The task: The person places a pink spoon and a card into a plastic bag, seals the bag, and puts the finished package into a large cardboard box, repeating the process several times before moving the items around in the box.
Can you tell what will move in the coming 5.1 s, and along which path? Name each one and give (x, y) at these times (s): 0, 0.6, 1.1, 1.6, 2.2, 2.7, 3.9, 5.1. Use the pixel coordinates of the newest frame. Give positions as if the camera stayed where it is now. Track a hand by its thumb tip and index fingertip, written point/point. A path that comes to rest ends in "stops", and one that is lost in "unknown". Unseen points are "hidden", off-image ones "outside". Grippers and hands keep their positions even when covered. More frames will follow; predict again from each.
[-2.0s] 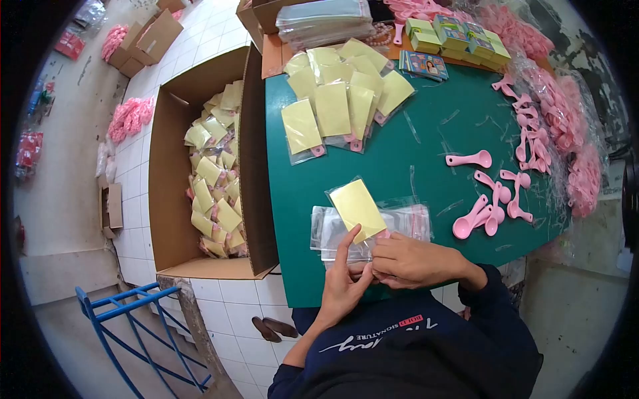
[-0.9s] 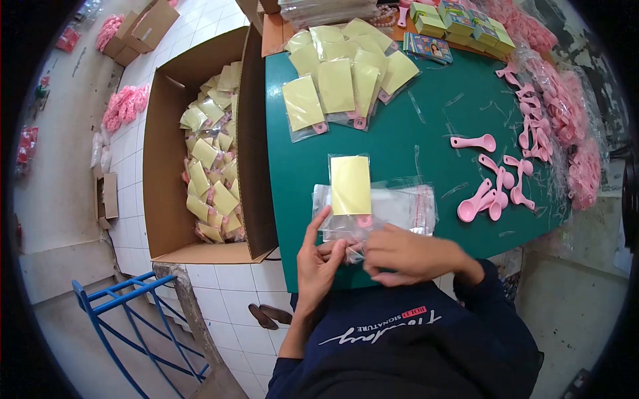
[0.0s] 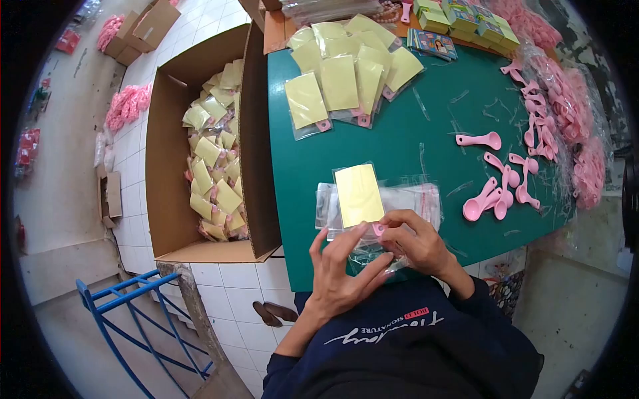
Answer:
clear packet with yellow card and pink spoon: (360, 200) (364, 207) (365, 204) (363, 205) (327, 113) stops
pink plastic spoon: (479, 199) (479, 199) (479, 199) (479, 199) (478, 204) (466, 167) (420, 184) (380, 195)
clear plastic bag: hidden hidden hidden hidden (389, 196) (402, 188) (417, 181) (386, 190)
left hand: (384, 272)/(387, 259) (353, 253)/(349, 245) (360, 246)/(355, 242) (357, 243)/(351, 231) (397, 191)/(393, 172) (399, 180)/(393, 166) (410, 167)/(419, 167) (380, 157)/(395, 165)
right hand: (384, 244)/(384, 234) (392, 243)/(394, 235) (396, 225)/(397, 223) (395, 223)/(389, 210) (493, 204)/(487, 190) (486, 185)/(481, 168) (452, 173)/(445, 145) (460, 137)/(461, 121)

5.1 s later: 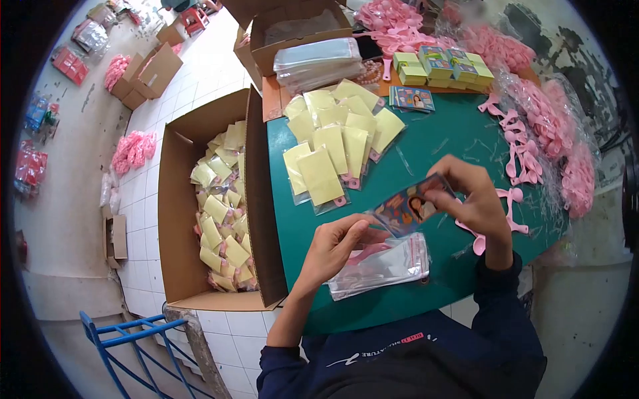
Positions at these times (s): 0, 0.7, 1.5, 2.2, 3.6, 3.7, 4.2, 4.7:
pink plastic spoon: (367, 250) (377, 284) (380, 272) (382, 264) (395, 287) (396, 290) (396, 292) (384, 257)
clear plastic bag: (371, 246) (383, 270) (373, 245) (370, 248) (375, 265) (376, 268) (374, 271) (358, 224)
picture card with yellow back: (411, 204) (397, 257) (367, 231) (367, 239) (374, 261) (375, 265) (374, 267) (358, 220)
left hand: (364, 221)/(379, 224) (388, 268)/(381, 218) (356, 273)/(343, 243) (361, 295)/(339, 265) (372, 303)/(368, 298) (375, 307)/(371, 302) (372, 300)/(365, 294) (355, 264)/(341, 230)
right hand: (428, 198)/(428, 183) (407, 257)/(415, 248) (386, 271)/(387, 255) (377, 310)/(376, 298) (404, 294)/(402, 288) (402, 297)/(404, 290) (403, 285)/(404, 281) (419, 262)/(417, 241)

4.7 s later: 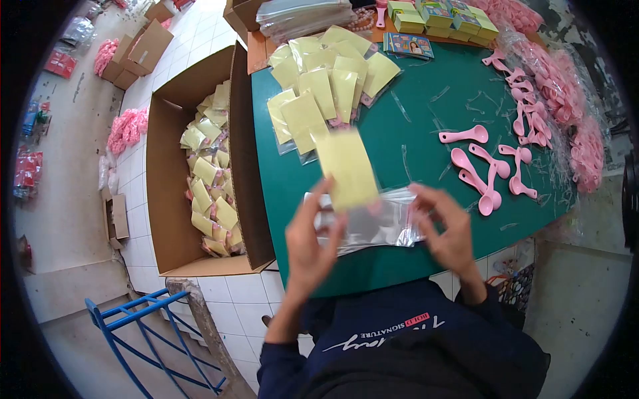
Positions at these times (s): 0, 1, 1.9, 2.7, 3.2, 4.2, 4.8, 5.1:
clear plastic bag: (348, 173) (312, 121) stops
picture card with yellow back: (347, 169) (311, 116) stops
pink plastic spoon: (467, 167) (427, 201) (420, 191) (345, 210) (341, 204) (374, 231) stops
clear plastic bag: hidden (390, 204) (397, 203) (349, 203) (350, 198) (371, 218) (351, 216) (352, 215)
picture card with yellow back: hidden hidden hidden (412, 45) (390, 125) (372, 214) (348, 207) (350, 205)
left hand: (343, 217)/(325, 176) (379, 195)/(388, 179) (384, 205)/(388, 183) (337, 197)/(362, 183) (334, 168)/(354, 164) (349, 248)/(332, 183) (343, 255)/(327, 222) (351, 275)/(332, 239)
right hand: (417, 216)/(415, 190) (451, 207)/(446, 193) (439, 179)/(451, 153) (422, 40)/(433, 40) (417, 116)/(417, 108) (412, 205)/(418, 197) (382, 276)/(369, 253) (373, 283)/(370, 273)

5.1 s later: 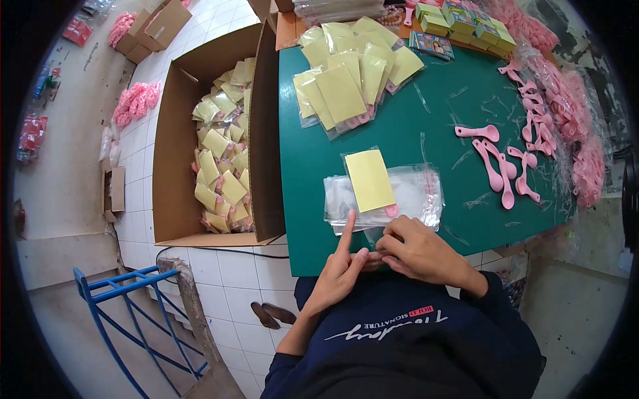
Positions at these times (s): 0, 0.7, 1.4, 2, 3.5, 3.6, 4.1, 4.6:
pink plastic spoon: (390, 208) (390, 212) (397, 227) (396, 237) hidden hidden hidden hidden
clear plastic bag: (371, 190) (373, 192) (378, 204) (376, 210) (372, 106) stops
picture card with yellow back: (370, 180) (372, 180) (377, 197) (376, 206) (372, 102) stops
pink plastic spoon: (488, 167) (488, 167) (488, 167) (488, 167) (470, 175) (452, 171) (443, 165) (441, 159)
left hand: (365, 251)/(348, 214) (364, 238)/(362, 212) (367, 252)/(366, 242) (369, 244)/(363, 242) (399, 181)/(398, 172) (401, 185)/(397, 174) (394, 185)/(381, 153) (397, 171)/(395, 150)
right hand: (388, 260)/(386, 248) (492, 117)/(490, 113) (402, 242)/(403, 231) (403, 227)/(405, 226) (476, 167)/(477, 157) (459, 166)/(466, 147) (469, 155)/(475, 133) (461, 149)/(477, 129)

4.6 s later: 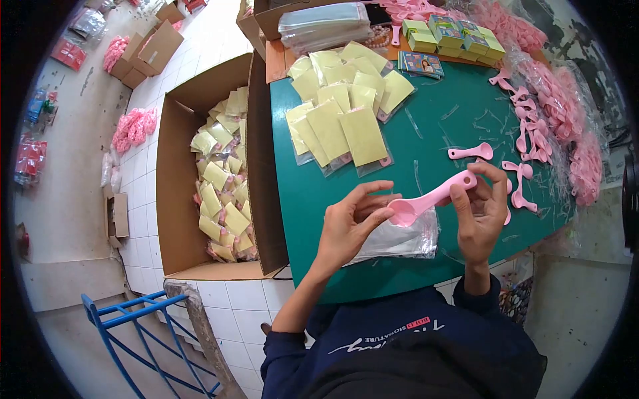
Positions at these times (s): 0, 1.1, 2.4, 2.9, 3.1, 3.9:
pink plastic spoon: (430, 199) (364, 228) (389, 242) (391, 226) (403, 231) (382, 239)
clear plastic bag: (401, 215) (375, 215) (386, 231) (393, 214) (401, 221) (366, 223)
picture card with yellow back: hidden (417, 62) (398, 217) (396, 207) (398, 216) (365, 213)
left hand: (390, 210)/(387, 187) (361, 197)/(380, 188) (399, 218)/(394, 180) (371, 233)/(357, 181) (371, 239)/(352, 190) (353, 278)/(338, 242)
right hand: (450, 187)/(466, 165) (414, 58)/(415, 63) (409, 219)/(413, 201) (423, 211)/(432, 202) (425, 213)/(430, 206) (369, 291)/(369, 279)

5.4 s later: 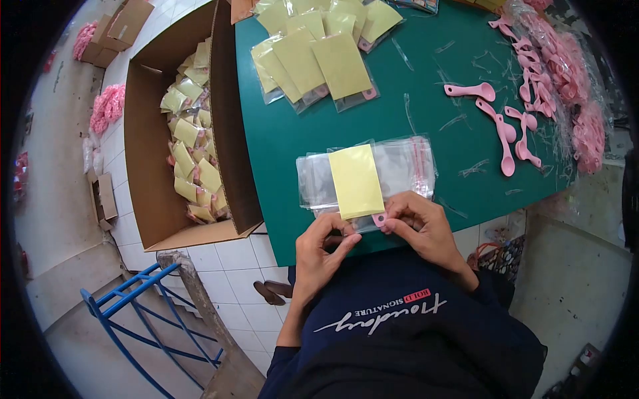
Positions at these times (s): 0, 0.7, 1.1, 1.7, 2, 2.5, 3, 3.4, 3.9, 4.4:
pink plastic spoon: (379, 218) (381, 223) (348, 89) stops
clear plastic bag: (357, 187) (358, 190) (324, 64) stops
picture card with yellow back: (356, 182) (357, 186) (322, 59) stops
pink plastic spoon: (470, 91) (470, 91) (463, 92) (484, 107) (440, 136) (438, 132) (434, 138) (421, 147) (420, 146) (408, 163)
clear plastic bag: hidden hidden hidden (392, 155) (396, 155) (399, 155) (404, 156) (409, 159) (408, 141) (408, 145)
left hand: (356, 236)/(350, 231) (352, 230)/(343, 208) (369, 140)/(363, 110) (386, 147)/(381, 137) (385, 145)/(378, 138) (377, 148)/(368, 123) (385, 149)/(388, 128) (389, 138)/(395, 118) (384, 127)/(407, 123) (308, 123)/(367, 133)
right hand: (386, 225)/(389, 219) (387, 214)/(384, 189) (460, 93)/(448, 78) (499, 101)/(507, 84) (463, 128)/(469, 109) (488, 127)/(496, 113) (480, 135)/(487, 115) (459, 133)/(469, 114) (470, 128)/(467, 109) (465, 13)/(466, 10)

